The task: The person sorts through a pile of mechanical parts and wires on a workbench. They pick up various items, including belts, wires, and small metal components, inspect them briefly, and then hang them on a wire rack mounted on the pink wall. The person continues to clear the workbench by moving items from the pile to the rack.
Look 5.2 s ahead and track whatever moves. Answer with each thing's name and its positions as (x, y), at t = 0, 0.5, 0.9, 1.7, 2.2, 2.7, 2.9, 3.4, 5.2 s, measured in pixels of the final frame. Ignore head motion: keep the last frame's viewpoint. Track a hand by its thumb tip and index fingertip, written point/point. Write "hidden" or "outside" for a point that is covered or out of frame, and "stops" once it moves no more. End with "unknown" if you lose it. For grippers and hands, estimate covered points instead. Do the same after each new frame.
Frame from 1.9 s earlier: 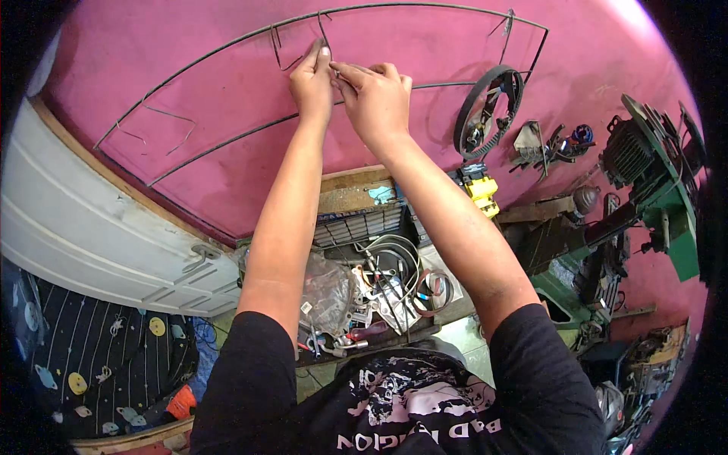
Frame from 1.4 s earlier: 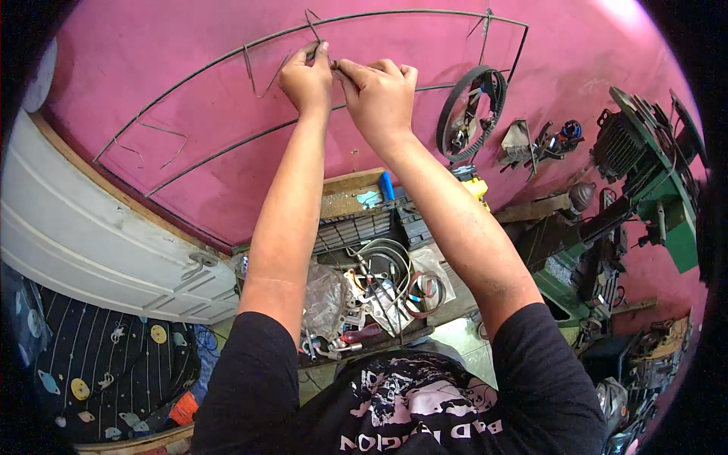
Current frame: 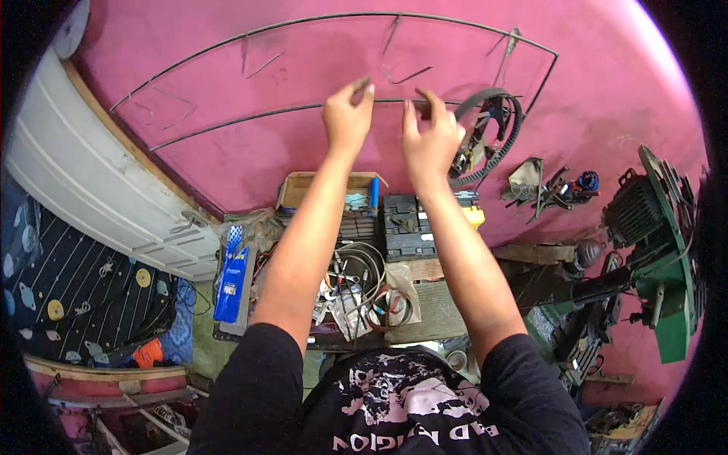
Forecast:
V-shaped wire hook: (247, 65) (247, 65) (264, 60) (276, 58) stops
thin zigzag wire hook: (191, 105) (191, 105) (191, 105) (191, 105) (181, 100) (181, 96) (184, 91) (190, 97) (203, 101)
left hand: (370, 87)/(365, 81) (239, 83)/(230, 79) (276, 53)/(272, 50) (252, 112)/(253, 110) (185, 107)/(193, 102) (201, 81)/(205, 76) (208, 76)/(212, 73) (207, 97)/(209, 93) (392, 323)/(386, 315)
right hand: (406, 107)/(414, 96) (268, 102)/(293, 74) (277, 67)/(287, 60) (288, 105)/(301, 110) (192, 128)/(180, 111) (199, 116)/(198, 110) (205, 110)/(203, 104) (213, 122)/(213, 110) (400, 312)/(397, 304)

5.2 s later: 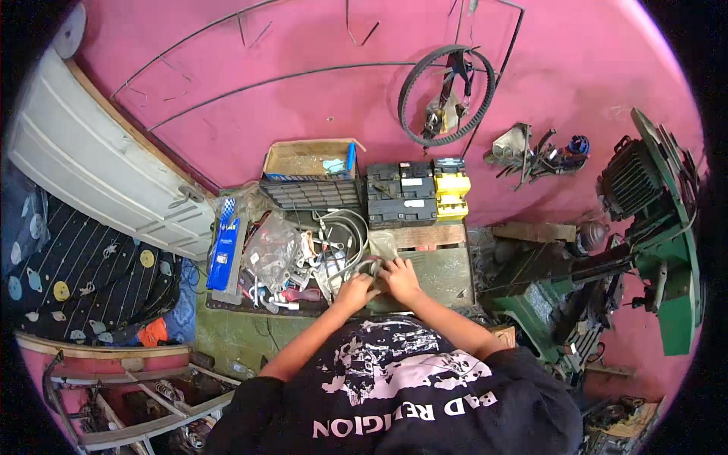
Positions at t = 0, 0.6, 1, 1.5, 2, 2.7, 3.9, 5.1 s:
narrow reddish sanding belt: (377, 274) (378, 264) (381, 183) (357, 28) (362, 85) (363, 74) stops
narrow reddish sanding belt: hidden hidden hidden hidden hidden (368, 265) (369, 254) (354, 30)
left hand: (377, 292)/(370, 284) (370, 263)/(366, 254) (351, 198)/(347, 187) (316, 31)/(310, 27) (338, 85)/(330, 82) (365, 277)/(365, 270) (372, 262)/(367, 258) (309, 49)/(302, 46)
right hand: (384, 280)/(381, 273) (387, 266)/(387, 239) (422, 180)/(422, 174) (423, 14)/(406, 1) (380, 80)/(377, 58) (379, 268)/(372, 261) (382, 264)/(374, 250) (412, 14)/(418, 16)

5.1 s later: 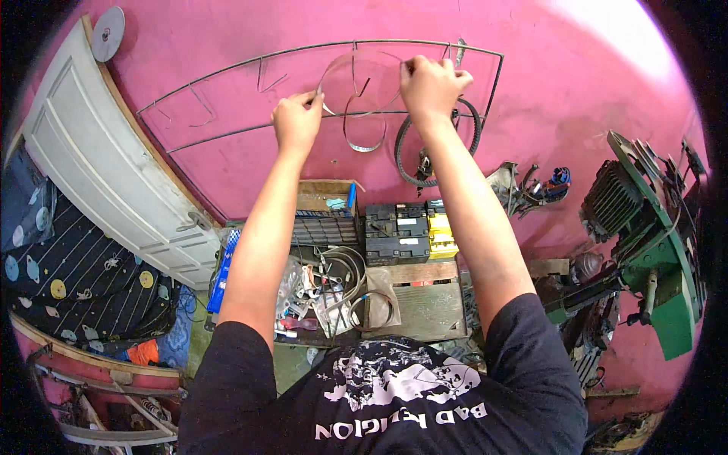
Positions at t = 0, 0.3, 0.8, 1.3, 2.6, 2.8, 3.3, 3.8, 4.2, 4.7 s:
narrow reddish sanding belt: (359, 83) (361, 125) (362, 123) (362, 123) (362, 123) (362, 123) (362, 123) (362, 123) (362, 123) hidden
narrow dark brown sanding belt: (371, 312) (371, 312) (371, 312) (372, 312) (376, 296) (378, 294) (372, 287) (372, 204) (366, 89) (363, 128)
left hand: (322, 97)/(316, 93) (334, 130)/(328, 129) (350, 196)/(342, 178) (364, 339)/(362, 332) (363, 303)/(359, 297) (356, 305)/(355, 297) (357, 294)/(358, 287) (331, 208)/(327, 200) (336, 93)/(329, 91) (340, 141)/(333, 141)
right hand: (407, 69)/(413, 70) (396, 113)/(395, 111) (393, 169)/(395, 150) (387, 333)/(388, 331) (386, 297)/(385, 293) (396, 293)/(395, 289) (388, 289)/(384, 282) (414, 198)/(413, 184) (407, 85)/(410, 85) (392, 130)/(392, 127)

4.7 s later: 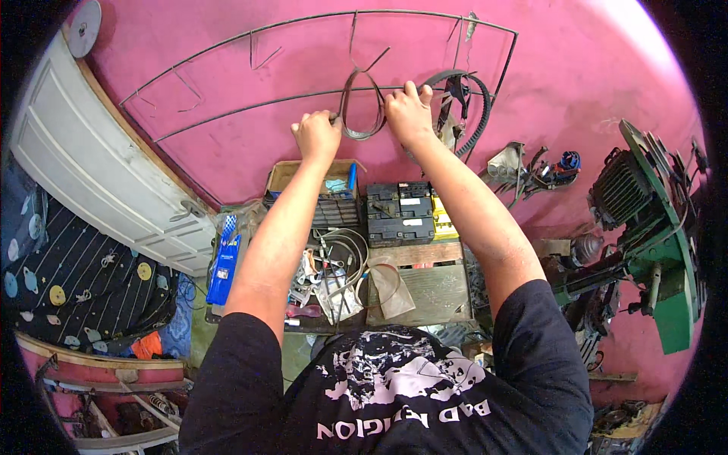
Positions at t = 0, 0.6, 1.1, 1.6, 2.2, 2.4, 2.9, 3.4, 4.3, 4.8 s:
narrow reddish sanding belt: (378, 286) (373, 284) (375, 303) (374, 295) (383, 244) (376, 169) (361, 105) stops
open cardboard box with blue sides: (318, 180) (318, 180) (318, 180) (318, 180) (318, 180) (318, 180) (318, 180) (318, 180) (294, 225) (290, 228)
left hand: (337, 119)/(330, 120) (376, 311)/(374, 301) (363, 310)/(359, 307) (371, 292)/(365, 289) (354, 254)/(351, 242) (329, 161)/(322, 157) (323, 101)/(322, 94) (339, 173)/(339, 165) (315, 250)/(316, 235) (321, 285)/(321, 280)
right hand: (394, 106)/(394, 104) (382, 283)/(378, 274) (392, 304)/(389, 300) (388, 290)/(381, 281) (427, 222)/(430, 214) (428, 134)/(434, 133) (393, 86)/(393, 86) (383, 136)/(390, 128) (341, 255)/(340, 233) (344, 285)/(346, 284)

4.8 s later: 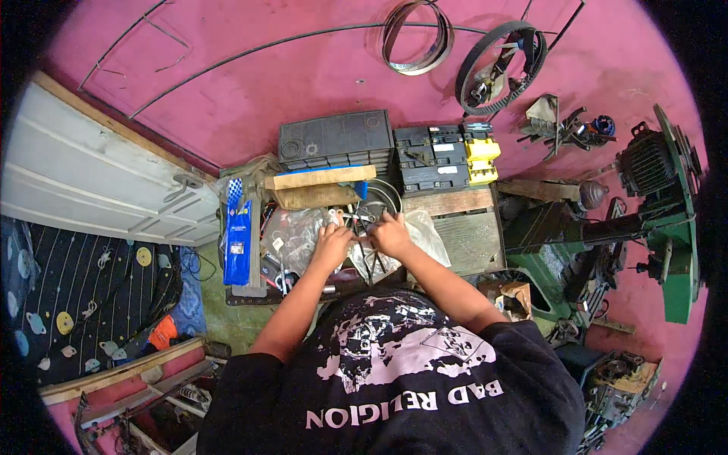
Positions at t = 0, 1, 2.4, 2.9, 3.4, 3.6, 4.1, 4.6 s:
narrow reddish sanding belt: (362, 239) (425, 167) (419, 47) stops
open cardboard box with blue sides: (322, 188) (322, 188) (321, 188) (336, 197) (468, 232) (483, 221) (469, 210) (454, 216)
left hand: (351, 244)/(350, 239) (372, 176)/(372, 162) (297, 211)/(279, 202) (302, 220)/(290, 205) (419, 244)/(414, 220) (440, 232)/(435, 215) (437, 236)/(427, 221) (424, 237)/(410, 241)
right hand: (376, 240)/(377, 238) (470, 149)/(473, 133) (370, 203)/(382, 178) (389, 206)/(395, 204) (499, 250)/(505, 250) (514, 235)/(518, 235) (499, 216)/(503, 220) (484, 220)/(487, 223)

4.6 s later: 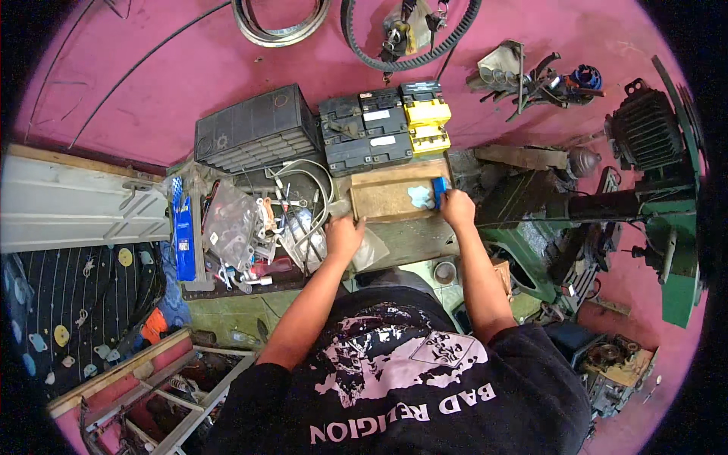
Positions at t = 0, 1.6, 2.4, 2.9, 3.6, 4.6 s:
small yellowed plastic bag: (369, 247) (349, 254) (272, 240) (248, 242) (239, 236) (247, 234)
left hand: (366, 218)/(353, 223) (351, 268)/(346, 239) (266, 241)/(266, 240) (226, 251)/(221, 245) (261, 247)/(254, 233) (268, 261)/(252, 238)
right hand: (442, 194)/(446, 198) (372, 251)/(375, 245) (368, 243)/(370, 221) (382, 216)/(382, 204) (313, 190)/(316, 193) (405, 203)/(408, 197)

